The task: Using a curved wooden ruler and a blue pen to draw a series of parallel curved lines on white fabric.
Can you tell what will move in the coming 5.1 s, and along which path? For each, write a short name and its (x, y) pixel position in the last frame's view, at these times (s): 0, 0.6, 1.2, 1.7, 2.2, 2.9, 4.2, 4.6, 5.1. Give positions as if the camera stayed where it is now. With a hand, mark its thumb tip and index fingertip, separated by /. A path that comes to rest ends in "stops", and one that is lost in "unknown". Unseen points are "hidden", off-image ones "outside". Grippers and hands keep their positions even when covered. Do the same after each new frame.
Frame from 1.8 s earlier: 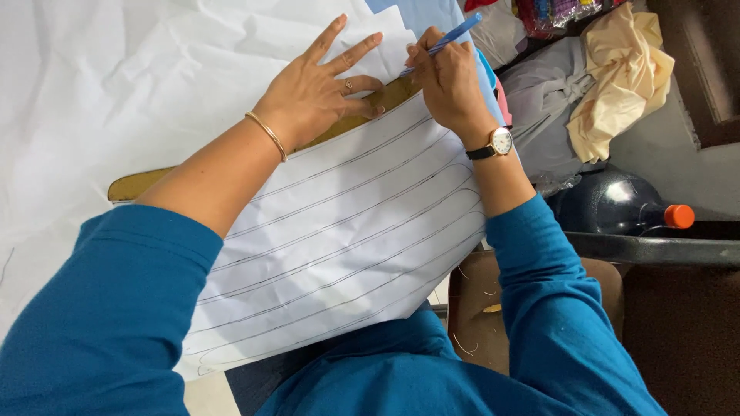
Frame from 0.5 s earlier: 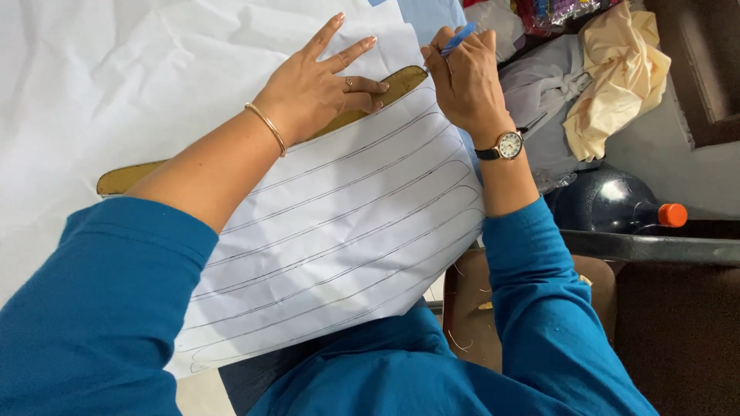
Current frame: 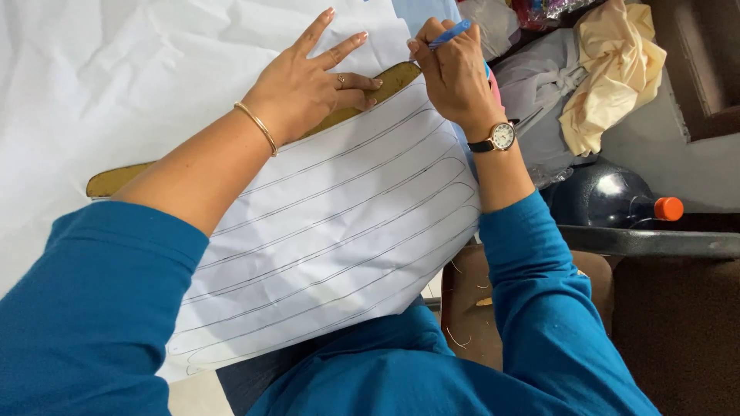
blue pen: (441, 42) (422, 42) (442, 40) (440, 44) (444, 42) (433, 51) (446, 36) (432, 47) (406, 72)
right hand: (414, 40)/(421, 68) (395, 43)/(392, 65) (422, 40)/(429, 66) (420, 48)/(433, 67) (420, 42)/(432, 67) (411, 51)/(428, 75) (425, 38)/(430, 62) (411, 49)/(422, 72) (378, 79)/(379, 98)

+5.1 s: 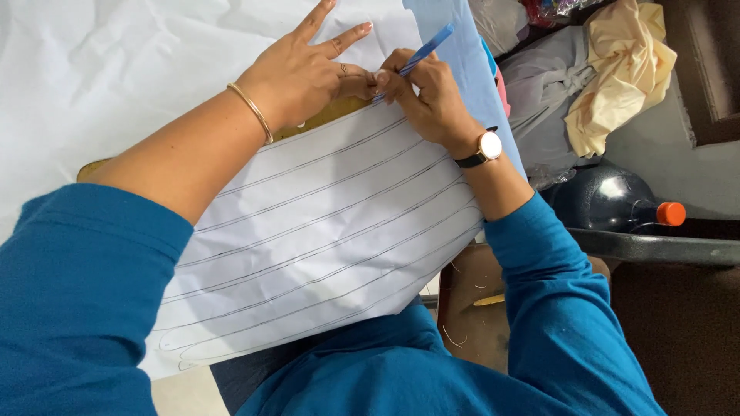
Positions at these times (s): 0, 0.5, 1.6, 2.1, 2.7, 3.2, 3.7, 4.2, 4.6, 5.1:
blue pen: (413, 64) (403, 78) (385, 102) (475, 33) (486, 22) (344, 43) (105, 145) (103, 161) (110, 157) (103, 164)
curved wooden ruler: (257, 136) (257, 136) (257, 137) (263, 131) (183, 105) (62, 48) (56, 47) (67, 63) stops
left hand: (319, 82)/(377, 88) (310, 82)/(347, 83) (313, 90)/(357, 86) (318, 93)/(378, 93) (9, 143)/outside (7, 156)/outside (85, 195)/outside stops
right hand: (383, 70)/(384, 90) (371, 90)/(368, 102) (349, 118)/(347, 115) (434, 36)/(423, 56) (462, 7)/(453, 28) (318, 35)/(313, 32) (97, 186)/(96, 185) (96, 202)/(86, 199) (106, 195)/(95, 194) (94, 202)/(86, 201)

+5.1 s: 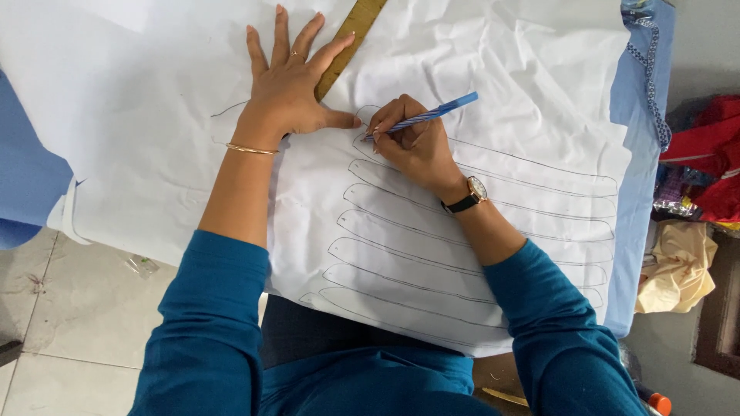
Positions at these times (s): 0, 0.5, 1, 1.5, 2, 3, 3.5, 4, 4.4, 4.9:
blue pen: (421, 118) (423, 117) (430, 96) (425, 101) (429, 95) (631, 306) (639, 296) (591, 374) (699, 408) (528, 266)
curved wooden ruler: (362, 17) (362, 18) (363, 15) (365, 16) (387, 2) (394, 97) stops
white fabric: (345, 138) (345, 138) (345, 138) (345, 138) (345, 138) (387, 148) (380, 154) (365, 194) (451, 263) (451, 263)
left hand: (363, 128)/(352, 36) (364, 129)/(351, 36) (364, 130)/(351, 36) (364, 129)/(352, 37) (368, 125)/(357, 35) (133, 194)/(69, 194) (22, 157)/(41, 190) outside/(8, 239) (112, 203)/(35, 225) (341, 204)/(299, 148)
right hand: (377, 135)/(383, 132) (384, 135)/(387, 133) (385, 107)/(393, 105) (381, 110)/(389, 109) (388, 111)/(393, 103) (601, 296)/(617, 313) (617, 289)/(632, 309) (572, 360)/(587, 383) (700, 391)/(663, 369) (515, 242)/(518, 233)

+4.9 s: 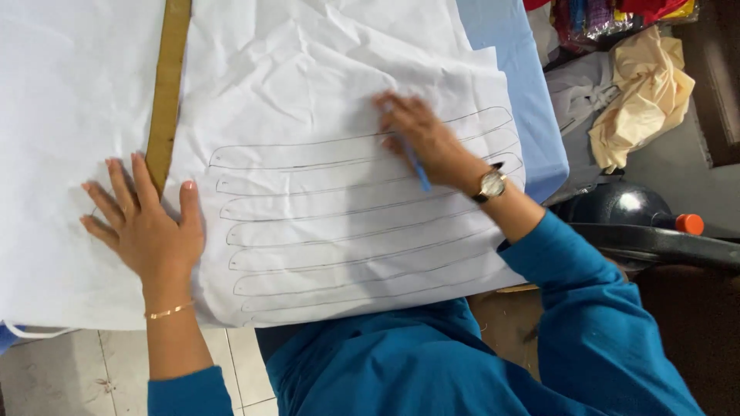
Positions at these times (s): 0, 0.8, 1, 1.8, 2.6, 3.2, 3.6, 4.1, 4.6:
blue pen: (410, 153) (470, 84) (454, 111) (456, 160) (483, 158) (485, 158) (484, 152) stops
curved wooden ruler: (172, 52) (242, 150) (297, 156) (350, 122) stops
left hand: (186, 183)/(131, 156) (124, 214)/(155, 180) (172, 188)/(205, 158) (296, 179)/(261, 135) (337, 178)/(309, 135) stops
right hand: (387, 137)/(385, 128) (444, 77)/(457, 59) (424, 90)/(436, 86) (432, 150)/(444, 142) (465, 133)/(486, 136) (467, 130)/(485, 135) (466, 130)/(483, 134) (467, 131)/(481, 134) (471, 131)/(488, 105)

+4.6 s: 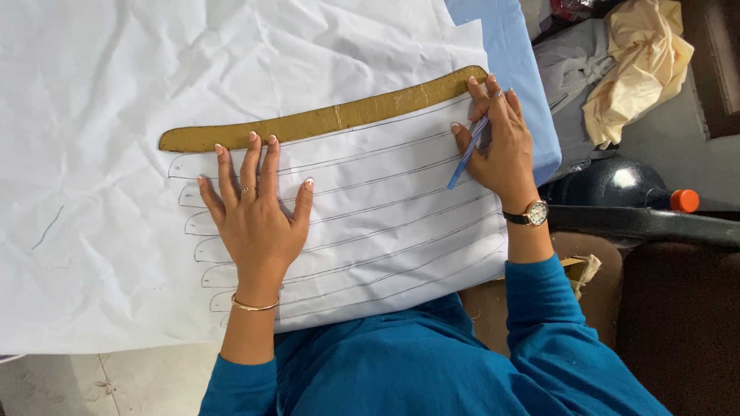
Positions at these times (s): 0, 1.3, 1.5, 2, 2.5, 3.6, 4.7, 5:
left hand: (309, 184)/(273, 141) (307, 183)/(269, 140) (308, 184)/(273, 141) (309, 183)/(274, 142) (309, 183)/(274, 142) (330, 173)/(306, 130) (347, 170)/(330, 131) (346, 170)/(330, 130)
right hand: (455, 126)/(473, 96) (456, 127)/(470, 117) (458, 126)/(472, 87) (458, 127)/(473, 106) (457, 128)/(476, 124) (459, 129)/(475, 109) (454, 125)/(479, 126) (455, 126)/(477, 125)

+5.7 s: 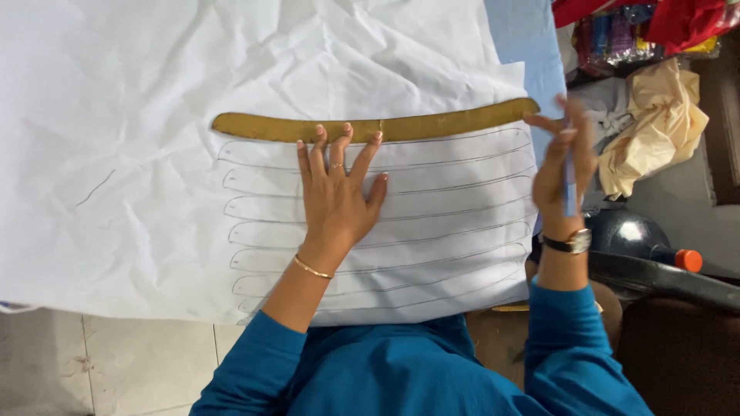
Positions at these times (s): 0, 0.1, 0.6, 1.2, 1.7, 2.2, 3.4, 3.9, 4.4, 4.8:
blue pen: (569, 162) (582, 136) (532, 150) (518, 169) (535, 97) (257, 93) (215, 113) (243, 110) (278, 109) (235, 108)
curved wooden ruler: (375, 131) (370, 128) (369, 129) (365, 130) (366, 133) (364, 139) stops
left hand: (384, 173)/(378, 134) (383, 171)/(377, 134) (383, 175)/(377, 135) (384, 176)/(379, 132) (380, 174)/(374, 134) (375, 179)/(364, 150) (373, 178)/(359, 157) (374, 178)/(360, 154) (374, 177)/(366, 145) (373, 178)/(361, 155)
right hand: (563, 127)/(557, 90) (576, 110)/(568, 68) (512, 115)/(500, 114) (504, 132)/(495, 128) (468, 98)/(463, 91) (225, 121)/(232, 123) (198, 133)/(205, 137) (230, 135)/(235, 139) (270, 134)/(272, 140) (219, 135)/(226, 140)

